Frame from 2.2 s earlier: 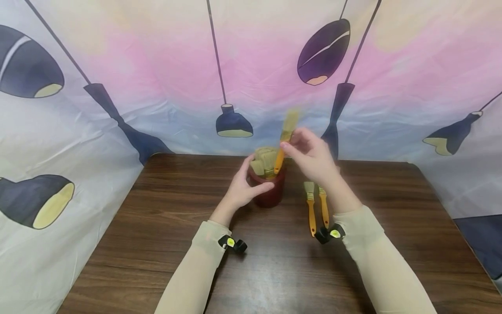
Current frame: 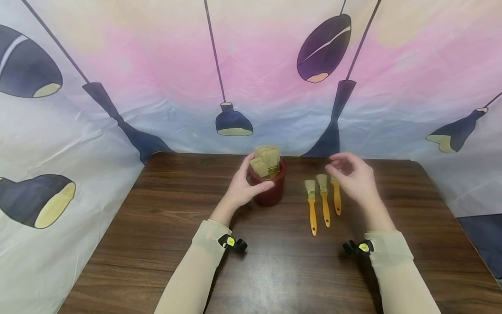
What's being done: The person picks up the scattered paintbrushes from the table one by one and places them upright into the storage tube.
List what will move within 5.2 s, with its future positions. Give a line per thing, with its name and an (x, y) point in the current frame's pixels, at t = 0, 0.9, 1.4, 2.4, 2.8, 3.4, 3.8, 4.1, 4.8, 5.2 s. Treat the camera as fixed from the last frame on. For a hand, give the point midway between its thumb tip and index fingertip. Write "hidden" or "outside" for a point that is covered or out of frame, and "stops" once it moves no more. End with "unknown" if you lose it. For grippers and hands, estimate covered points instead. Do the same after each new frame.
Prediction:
wide yellow-handled paintbrush: (336, 191) (337, 189) (344, 189) (344, 183) (339, 173) (325, 158) (304, 142) (289, 139) (267, 161) hidden
right hand: (323, 163) (332, 182) (337, 185) (337, 178) (331, 170) (317, 152) (298, 136) (285, 135) (267, 164) (264, 165)

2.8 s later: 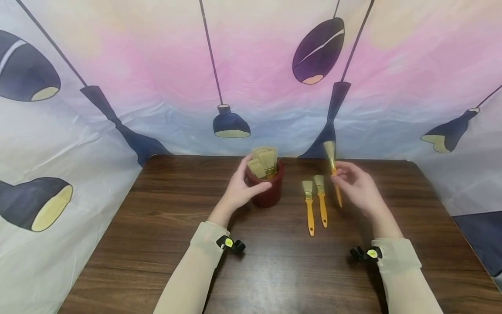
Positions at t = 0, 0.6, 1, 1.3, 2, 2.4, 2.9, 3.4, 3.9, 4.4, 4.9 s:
wide yellow-handled paintbrush: (334, 173) (320, 157) (300, 141) (286, 138) (264, 161) hidden hidden hidden hidden hidden hidden
right hand: (327, 171) (313, 152) (294, 137) (281, 136) (265, 165) (261, 166) (266, 162) (302, 162) (320, 180) (319, 191) (316, 194)

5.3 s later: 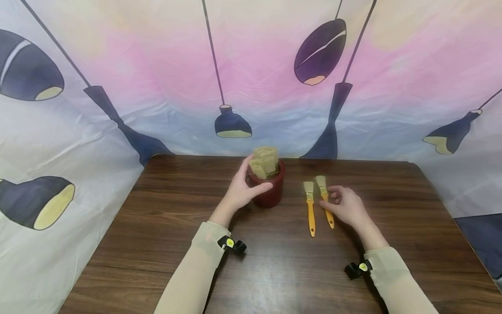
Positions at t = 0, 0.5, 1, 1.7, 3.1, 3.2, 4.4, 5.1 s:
narrow yellow-handled paintbrush: (325, 200) (330, 199) (333, 193) (311, 154) (268, 160) (266, 162) hidden hidden
right hand: (319, 196) (323, 195) (328, 189) (309, 150) (272, 154) (271, 157) (310, 175) (305, 203)

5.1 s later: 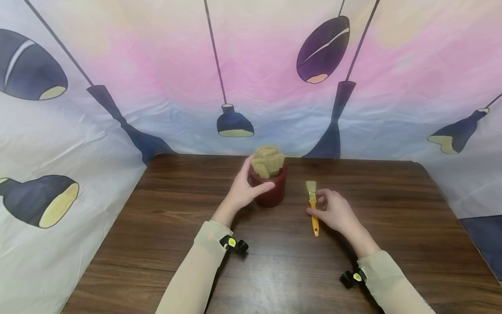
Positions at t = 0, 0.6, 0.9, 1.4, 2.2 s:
narrow yellow-handled paintbrush: (314, 207) (320, 205) (327, 196) (315, 151) (276, 162)
right hand: (307, 202) (313, 204) (320, 195) (308, 152) (271, 163)

